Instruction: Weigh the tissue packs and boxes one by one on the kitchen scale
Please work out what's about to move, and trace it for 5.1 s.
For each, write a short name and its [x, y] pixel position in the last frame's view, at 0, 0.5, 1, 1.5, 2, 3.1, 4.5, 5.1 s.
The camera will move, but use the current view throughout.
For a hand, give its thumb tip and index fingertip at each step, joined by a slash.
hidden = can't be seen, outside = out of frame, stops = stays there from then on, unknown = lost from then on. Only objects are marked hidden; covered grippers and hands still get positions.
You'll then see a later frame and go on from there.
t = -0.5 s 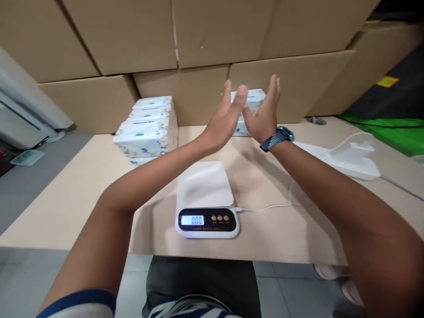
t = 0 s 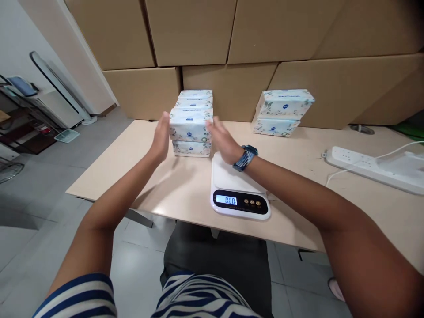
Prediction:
light blue floral tissue pack: [209, 118] [243, 113] [248, 154] [249, 153] [249, 153] [249, 153] [290, 127] [280, 129]

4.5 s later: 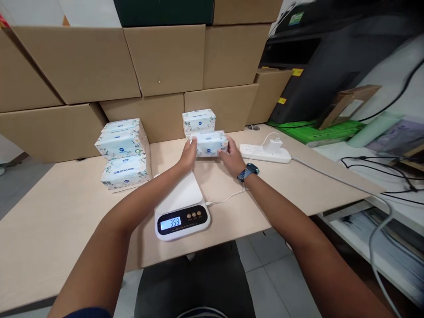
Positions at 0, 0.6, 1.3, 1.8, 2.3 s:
light blue floral tissue pack: [126, 172] [126, 172] [136, 177] [175, 171] [184, 177]
left hand: [195, 133]/[200, 137] [175, 162]/[173, 148] [99, 179]/[108, 169] unknown
right hand: [218, 149]/[223, 132] [216, 158]/[217, 141] unknown

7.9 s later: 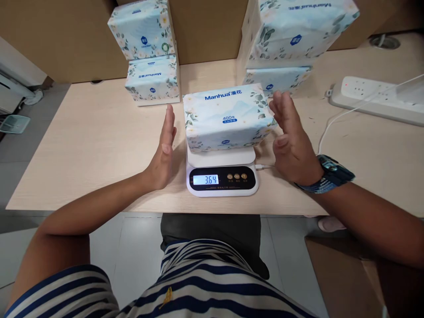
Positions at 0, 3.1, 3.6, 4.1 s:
light blue floral tissue pack: [153, 80] [116, 32] [228, 122] [232, 118]
left hand: [158, 148]/[171, 105] outside/[113, 45] [203, 142]/[205, 126] [168, 122]/[169, 93]
right hand: [275, 147]/[284, 92] outside/[125, 24] [286, 111]/[248, 116] [293, 138]/[274, 104]

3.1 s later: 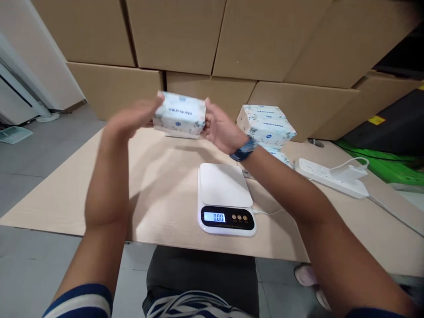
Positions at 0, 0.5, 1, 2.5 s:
light blue floral tissue pack: [180, 114] [240, 173] stops
left hand: [168, 92]/[171, 116] [226, 184]/[222, 173] [200, 165]/[197, 146] [192, 172]/[192, 146]
right hand: [202, 95]/[184, 111] [277, 173]/[252, 171] [285, 191]/[269, 168] [296, 194]/[288, 165]

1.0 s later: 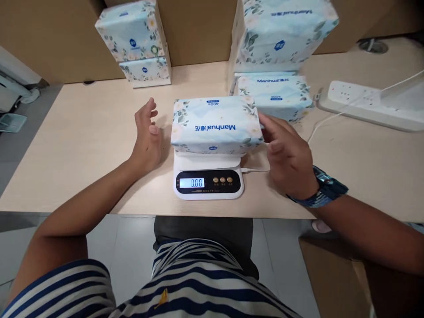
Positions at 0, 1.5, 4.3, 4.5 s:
left hand: [152, 127]/[156, 97] [149, 137]/[149, 99] unknown
right hand: [271, 145]/[255, 111] [288, 148]/[286, 101] unknown

